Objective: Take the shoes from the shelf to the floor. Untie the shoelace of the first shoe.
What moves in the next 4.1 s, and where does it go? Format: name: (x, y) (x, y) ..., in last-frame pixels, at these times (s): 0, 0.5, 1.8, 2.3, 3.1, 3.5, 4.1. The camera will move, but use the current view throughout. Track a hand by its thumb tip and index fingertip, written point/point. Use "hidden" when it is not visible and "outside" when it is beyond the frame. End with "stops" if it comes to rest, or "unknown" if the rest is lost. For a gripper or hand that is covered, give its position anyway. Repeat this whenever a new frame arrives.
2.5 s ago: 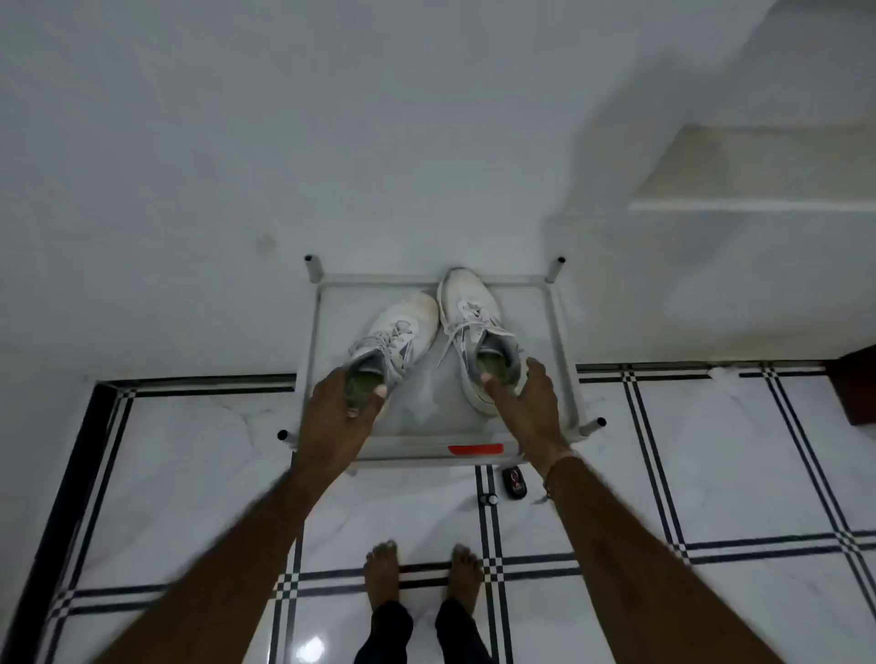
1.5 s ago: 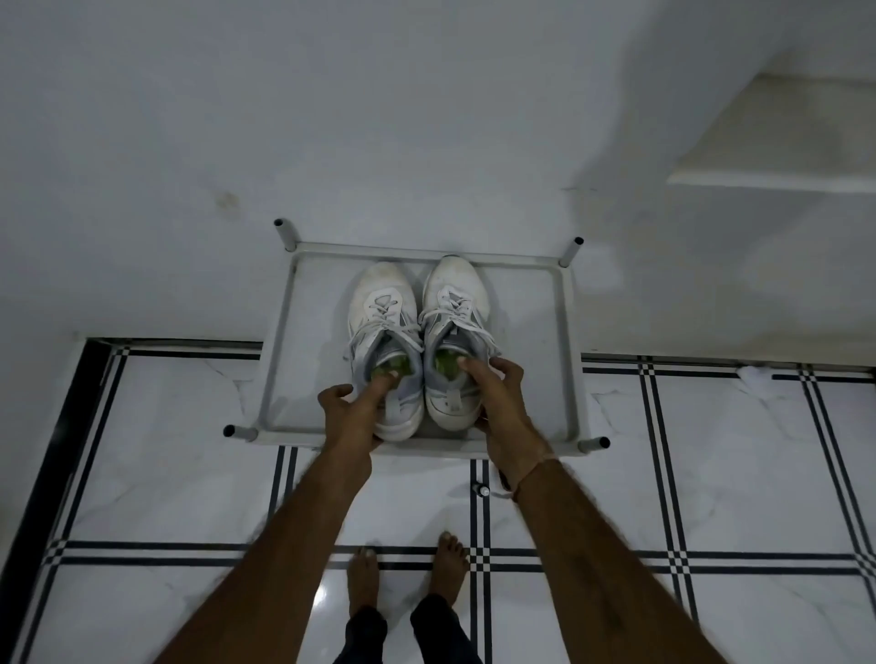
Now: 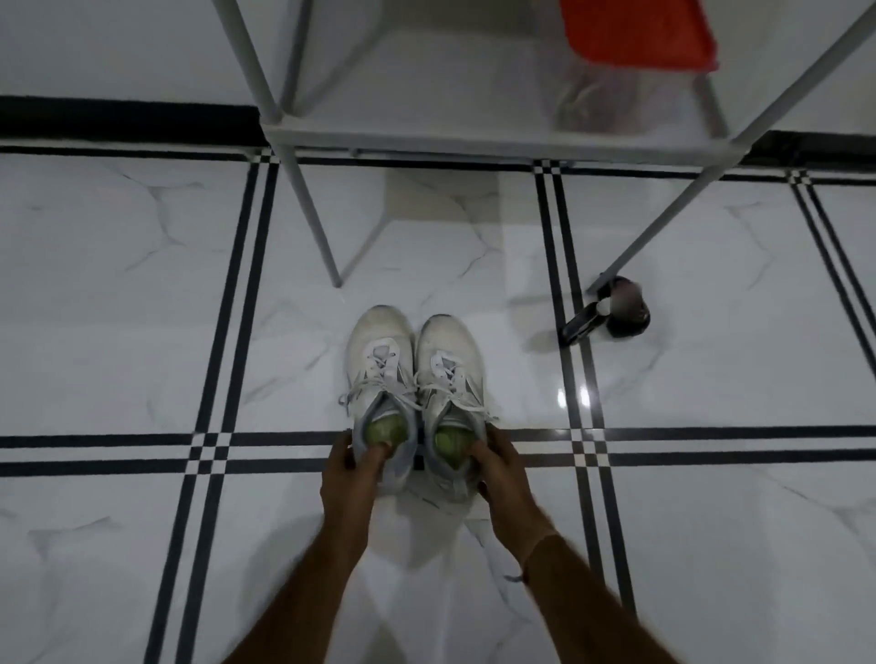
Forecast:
white sneaker with green insole: (382, 394) (378, 397) (400, 454) (397, 473) (393, 478) (406, 477) (413, 484)
white sneaker with green insole: (450, 404) (446, 399) (493, 397) stops
white shoelace: (381, 381) (375, 385) (396, 447) (397, 453) (385, 452) (407, 448) (413, 465)
left hand: (386, 447)/(376, 434) (383, 437)/(371, 438) (382, 466)/(373, 458) (403, 470)/(390, 457) (351, 452)/(353, 448) (408, 479)/(401, 453) (416, 472)/(412, 463)
right hand: (467, 448)/(468, 425) (453, 443)/(462, 426) (407, 472)/(416, 462) (393, 447)/(409, 461) (407, 454)/(408, 455) (425, 385)/(422, 387) (418, 470)/(439, 481)

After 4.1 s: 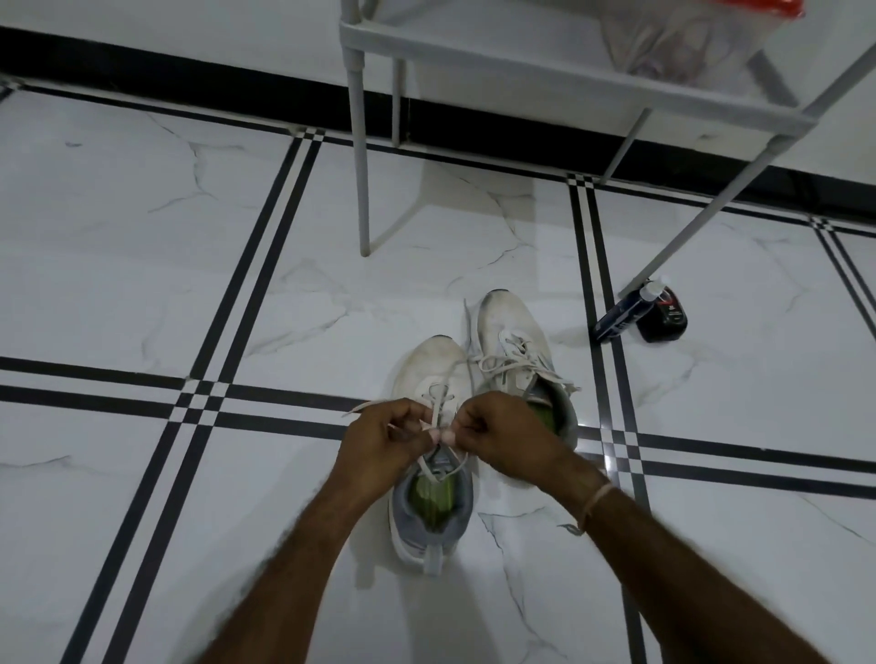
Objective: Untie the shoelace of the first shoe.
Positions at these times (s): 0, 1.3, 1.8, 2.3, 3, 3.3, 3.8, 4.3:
white sneaker with green insole: (433, 449) (450, 453) (441, 458) (432, 462) (433, 466) (426, 465) stops
left hand: (437, 438)/(434, 426) (444, 460)/(431, 452) (439, 464)/(433, 438) (275, 404)/(279, 424) (434, 477)/(415, 455) (393, 469)/(396, 461) (434, 468)/(444, 439) (429, 444)/(427, 444)
right hand: (441, 434)/(464, 448) (453, 405)/(454, 405) (459, 436)/(463, 452) (544, 353)/(536, 350) (427, 486)/(458, 470) (449, 465)/(462, 471) (442, 474)/(453, 464) (451, 461)/(463, 462)

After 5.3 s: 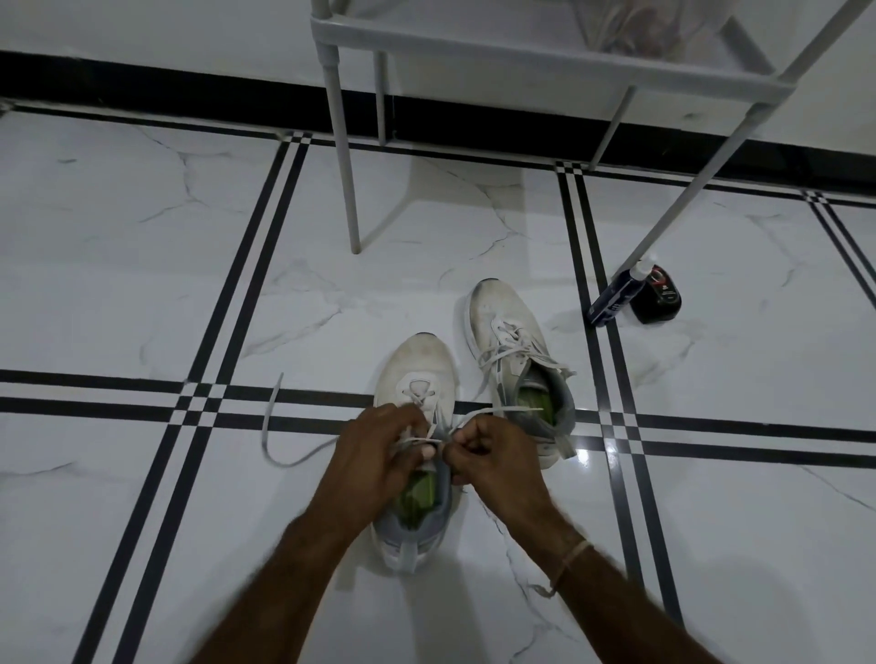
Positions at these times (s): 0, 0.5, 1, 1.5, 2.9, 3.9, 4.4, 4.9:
white shoelace: (423, 426) (417, 421) (422, 430) (396, 424) (424, 425) (422, 421) (431, 417) (431, 419)
left hand: (432, 437)/(420, 440) (380, 397)/(392, 398) (416, 453)/(424, 432) (341, 408)/(339, 410) (412, 458)/(403, 446) (410, 460)/(394, 460) (408, 460)/(395, 462) (402, 461)/(389, 465)
right hand: (445, 451)/(456, 451) (447, 453)/(459, 456) (445, 450)/(459, 456) (448, 450)/(460, 453) (409, 445)/(433, 435) (440, 405)/(439, 428) (465, 387)/(454, 413) (505, 373)/(494, 390)

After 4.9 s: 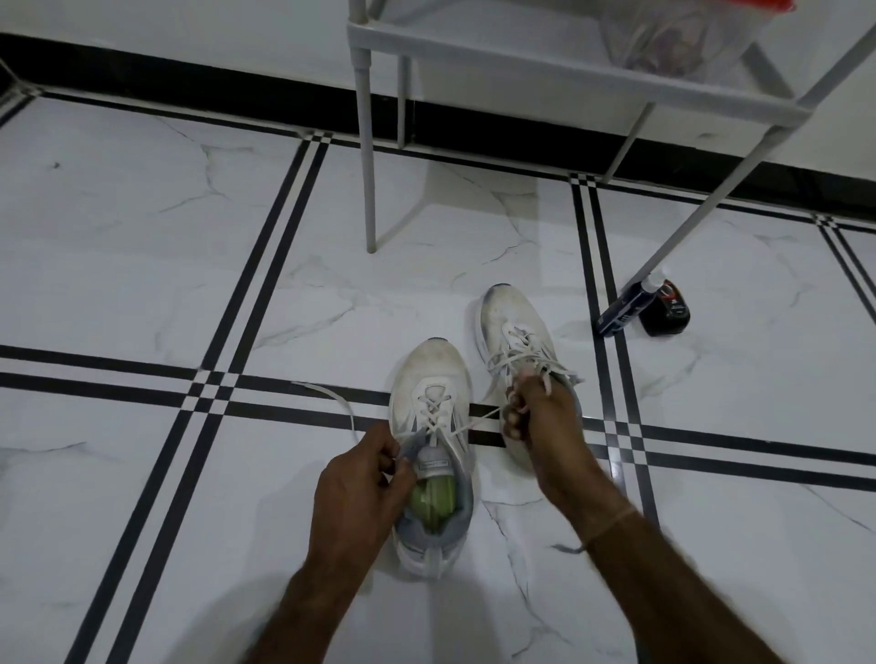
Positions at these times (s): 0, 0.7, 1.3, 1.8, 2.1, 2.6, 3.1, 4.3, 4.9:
white shoelace: (441, 418) (433, 417) (415, 417) (423, 417) (417, 416) (396, 412) (399, 422) (429, 424) (443, 429)
left hand: (411, 457)/(398, 460) (419, 420)/(421, 421) (365, 397)/(377, 405) (432, 427)/(418, 437) (380, 389)/(381, 405) (354, 389)/(367, 399) (339, 385)/(373, 398) (412, 447)/(407, 448) (412, 447)/(410, 457)
right hand: (516, 376)/(504, 392) (456, 442)/(472, 464) (451, 448)/(466, 462) (448, 450)/(456, 468) (446, 449)/(464, 468) (441, 438)/(452, 460) (445, 446)/(468, 471) (426, 441)/(429, 437) (484, 402)/(482, 415)

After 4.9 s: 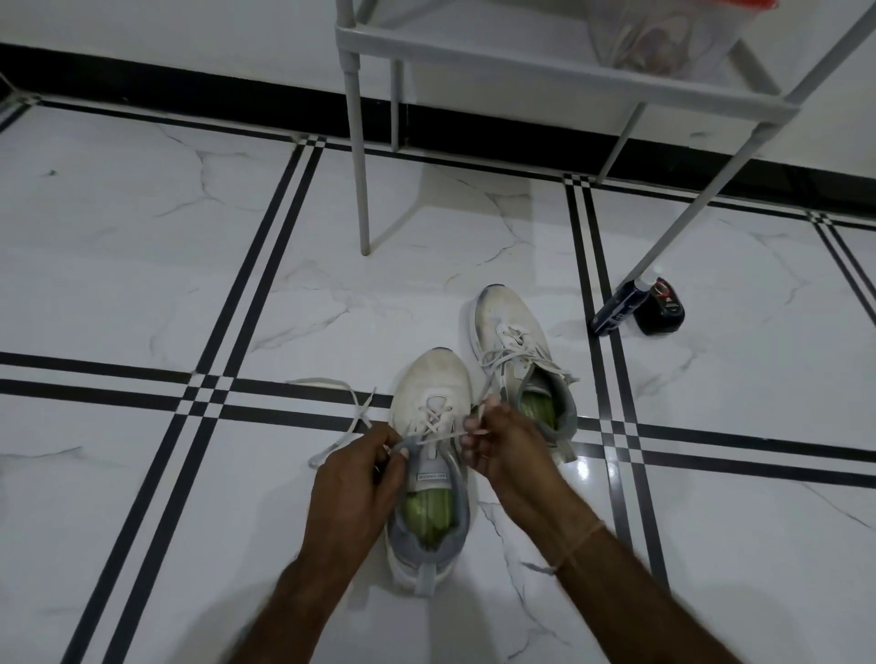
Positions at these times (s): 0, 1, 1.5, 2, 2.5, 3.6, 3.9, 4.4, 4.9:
white sneaker with green insole: (430, 465) (426, 476) (424, 473) (425, 475) (425, 476) (416, 476) (413, 480) (416, 472) (419, 472)
white shoelace: (437, 430) (430, 434) (432, 432) (432, 433) (429, 430) (408, 430) (397, 431) (406, 420) (412, 422)
left hand: (405, 449)/(403, 458) (411, 457)/(398, 476) (408, 459)/(393, 471) (410, 456)/(399, 470) (404, 459)/(399, 461) (407, 432)/(396, 427) (365, 418)/(373, 412) (337, 395)/(347, 399) (384, 386)/(393, 405)
right hand: (478, 402)/(476, 415) (447, 431)/(451, 442) (456, 420)/(460, 426) (444, 424)/(447, 433) (447, 419)/(449, 428) (432, 459)/(455, 473) (444, 460)/(467, 477) stops

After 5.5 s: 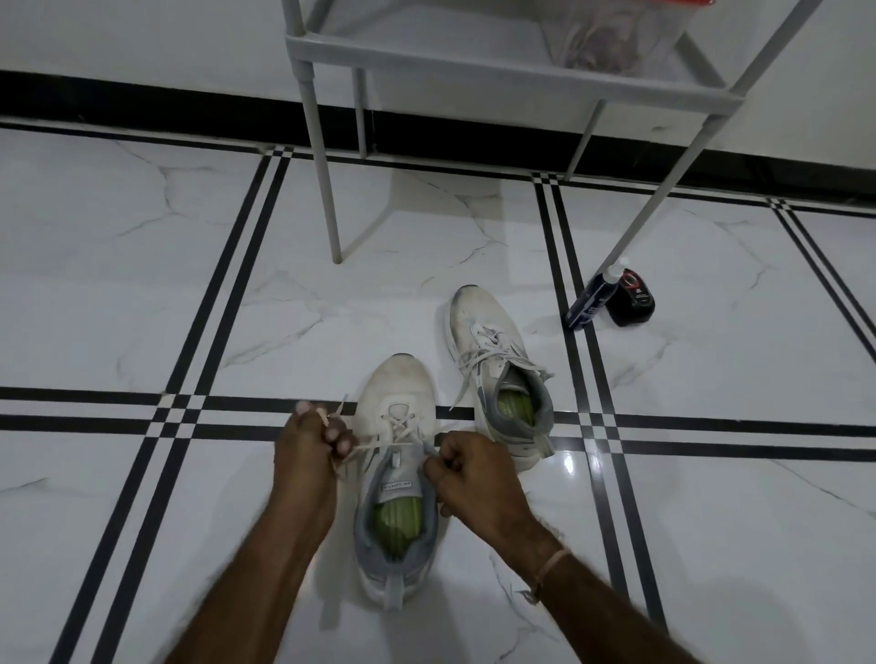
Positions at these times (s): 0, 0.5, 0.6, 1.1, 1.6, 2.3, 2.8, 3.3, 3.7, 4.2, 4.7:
white sneaker with green insole: (396, 476) (397, 477) (398, 477) (395, 475) (400, 482) (404, 478) (405, 484) (407, 485) (407, 486) (405, 503) (400, 502)
white shoelace: (379, 437) (367, 436) (378, 432) (393, 425) (406, 430) (406, 436) (397, 446) (398, 445) (402, 441) (404, 447) (390, 449)
left hand: (326, 405)/(332, 415) (314, 414)/(324, 416) (338, 410)/(315, 423) (362, 442)/(368, 450) (367, 449)/(371, 460) (378, 451)/(376, 461) (381, 453)/(377, 462) (381, 453)/(377, 461) (388, 456)/(378, 464) (398, 441)/(393, 449) (368, 425)/(378, 439)
right hand: (426, 458)/(450, 476) (426, 459)/(450, 475) (422, 462)/(446, 472) (404, 424)/(409, 433) (429, 403)/(420, 425) (404, 449)/(411, 443) (392, 464)/(405, 462) (396, 449)/(406, 456) (428, 441)/(447, 398) (400, 478)/(429, 476) (426, 474)/(452, 492)

